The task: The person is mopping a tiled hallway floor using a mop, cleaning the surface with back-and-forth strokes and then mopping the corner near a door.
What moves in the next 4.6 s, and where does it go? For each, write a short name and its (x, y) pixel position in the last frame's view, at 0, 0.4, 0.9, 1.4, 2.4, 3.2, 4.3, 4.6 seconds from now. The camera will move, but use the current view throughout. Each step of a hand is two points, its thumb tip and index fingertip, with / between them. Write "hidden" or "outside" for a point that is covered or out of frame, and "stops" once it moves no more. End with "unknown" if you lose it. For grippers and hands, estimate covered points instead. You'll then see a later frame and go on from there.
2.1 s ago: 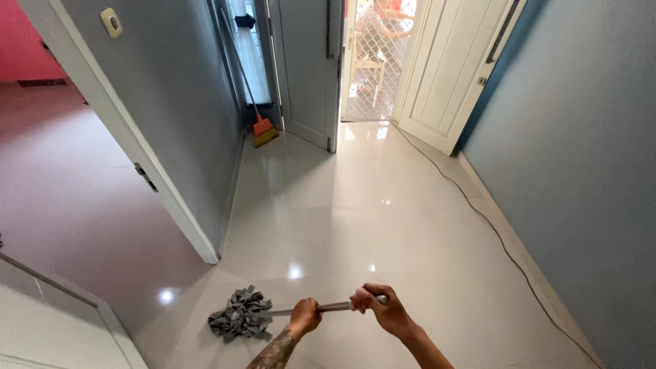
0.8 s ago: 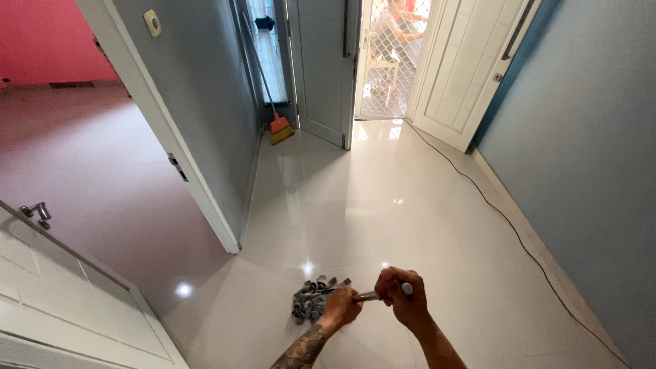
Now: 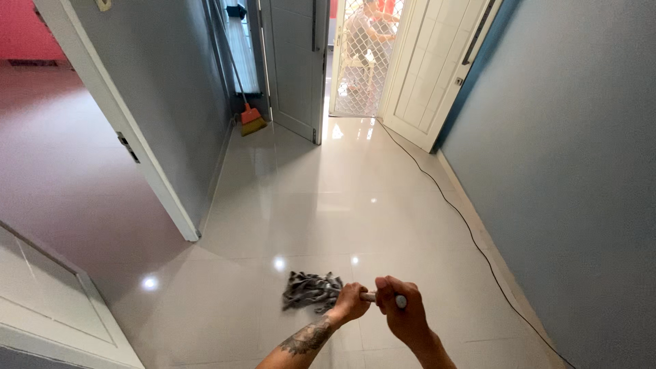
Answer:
grey string mop with metal handle: (328, 292) (329, 287) (246, 299) (270, 304) (247, 321) (329, 296) (261, 304) (297, 299)
left hand: (370, 295)/(366, 302) (354, 308)/(348, 311) (293, 298)/(287, 305) (334, 306)/(329, 313) (299, 318)/(292, 324) (364, 307)/(366, 310) (328, 308)/(322, 317) (351, 305)/(348, 308)
right hand: (380, 280)/(383, 302) (344, 298)/(348, 320) (305, 278)/(306, 300) (358, 293)/(362, 317) (323, 302)/(331, 317) (362, 314)/(373, 336) (357, 297)/(358, 325) (379, 291)/(376, 315)

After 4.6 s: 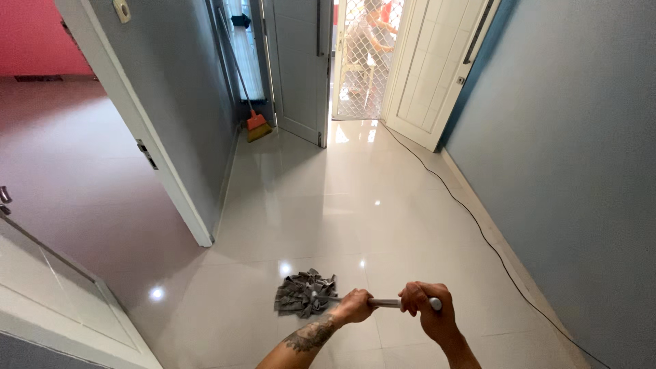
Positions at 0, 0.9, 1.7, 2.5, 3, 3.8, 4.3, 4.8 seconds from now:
grey string mop with metal handle: (328, 297) (345, 296) (283, 310) (330, 297) (294, 305) (305, 305) (283, 319) (367, 299)
left hand: (377, 304)/(373, 308) (387, 310)/(386, 313) (323, 311)/(319, 314) (363, 306)/(359, 307) (339, 304)/(335, 312) (350, 308)/(345, 313) (344, 319)/(339, 324) (399, 314)/(398, 319)
right hand: (415, 283)/(412, 307) (426, 308)/(430, 327) (360, 298)/(361, 317) (393, 290)/(398, 313) (373, 289)/(378, 311) (390, 283)/(390, 307) (396, 298)/(395, 319) (403, 312)/(413, 328)

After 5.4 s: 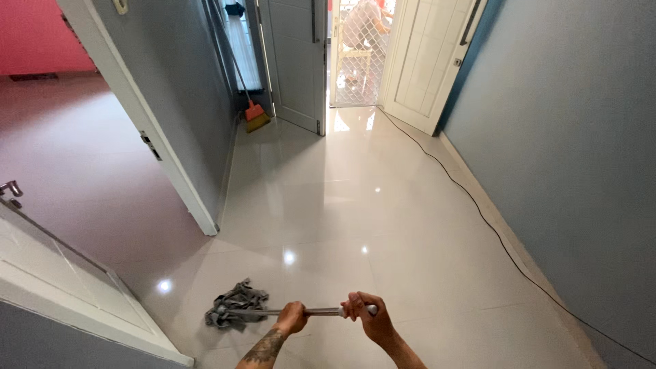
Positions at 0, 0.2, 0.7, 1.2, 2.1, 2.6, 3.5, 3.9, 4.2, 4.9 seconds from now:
grey string mop with metal handle: (265, 312) (263, 311) (344, 284) (270, 300) (326, 315) (275, 339) (329, 350) outside (291, 368) outside
left hand: (314, 313)/(306, 315) (325, 311)/(319, 313) (390, 297)/(386, 300) (318, 304)/(313, 304) (372, 319)/(369, 322) (330, 331)/(322, 339) (375, 343)/(369, 347) (316, 368)/outside (366, 358)/(362, 360) (419, 359)/outside
right hand: (354, 292)/(355, 314) (371, 293)/(367, 312) (397, 289)/(400, 308) (358, 289)/(356, 306) (407, 311)/(414, 335) (369, 335)/(374, 360) (420, 349)/outside (357, 360)/outside (424, 357)/outside (479, 368)/outside

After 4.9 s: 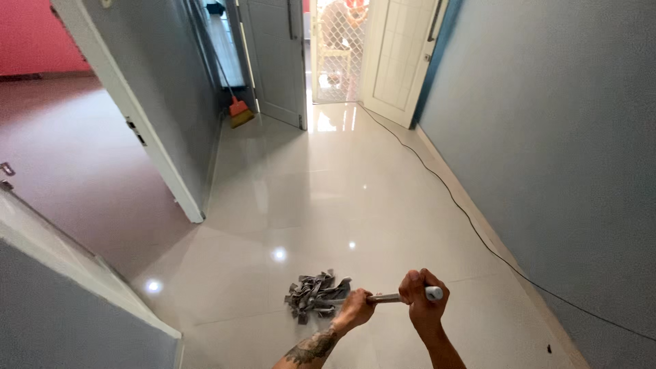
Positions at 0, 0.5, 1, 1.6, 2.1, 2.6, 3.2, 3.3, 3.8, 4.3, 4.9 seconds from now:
grey string mop with metal handle: (332, 300) (234, 337) (308, 313) (288, 334) (238, 348) (356, 319) (334, 323) (308, 325) (298, 324) (442, 287) (397, 299)
left hand: (380, 295)/(372, 310) (298, 322)/(292, 329) (382, 310)/(373, 322) (342, 326)/(336, 335) (307, 336)/(299, 339) (409, 315)/(403, 326) (371, 319)/(367, 322) (351, 318)/(345, 322) (369, 316)/(361, 316) (485, 298)/(475, 295) (435, 291)/(420, 290)
right hand: (413, 271)/(417, 292) (330, 294)/(333, 312) (422, 292)/(419, 320) (368, 298)/(373, 324) (349, 314)/(349, 338) (460, 313)/(452, 318) (416, 299)/(416, 320) (402, 294)/(400, 313) (423, 292)/(420, 307) (568, 269)/(560, 289) (509, 239)/(512, 260)

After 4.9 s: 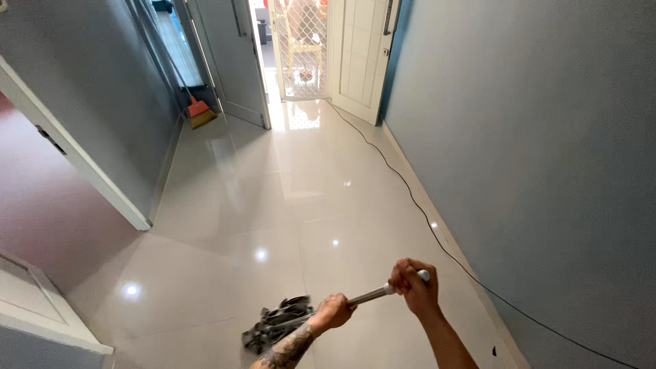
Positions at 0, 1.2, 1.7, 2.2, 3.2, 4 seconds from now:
grey string mop with metal handle: (299, 320) (467, 252) (370, 281) (352, 282) (393, 240) (389, 221)
left hand: (357, 306)/(344, 304) (482, 276)/(479, 271) (406, 282)/(398, 282) (398, 278)/(395, 282) (423, 244)/(415, 244) (433, 222)/(425, 231)
right hand: (402, 260)/(405, 282) (517, 260)/(528, 274) (468, 260)/(471, 275) (464, 259)/(469, 277) (485, 209)/(487, 225) (490, 186)/(489, 204)

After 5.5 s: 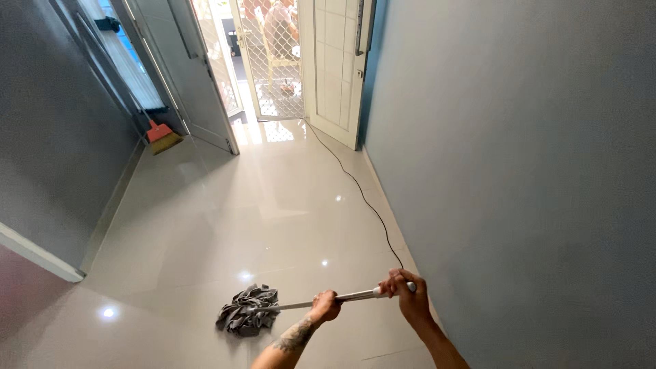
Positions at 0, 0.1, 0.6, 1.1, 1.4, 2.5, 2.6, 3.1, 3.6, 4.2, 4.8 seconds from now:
grey string mop with metal handle: (279, 306) (289, 303) (356, 274) (273, 272) (264, 267) (282, 234) (273, 234) (299, 226) (300, 222) (256, 220) (331, 191)
left hand: (346, 298)/(340, 298) (363, 293)/(358, 294) (387, 289)/(387, 289) (316, 275)/(312, 275) (312, 269)/(306, 273) (317, 243)/(316, 245) (308, 242)/(307, 243) (362, 233)/(359, 234) (336, 236)/(334, 238) (316, 223)/(312, 231) (355, 221)/(355, 212)
right hand: (395, 269)/(391, 288) (414, 263)/(409, 283) (387, 283)/(397, 301) (338, 249)/(339, 266) (345, 249)/(346, 265) (341, 208)/(346, 225) (334, 208)/(337, 224) (397, 190)/(397, 207) (343, 188)/(348, 206) (347, 188)/(347, 205) (330, 182)/(342, 191)

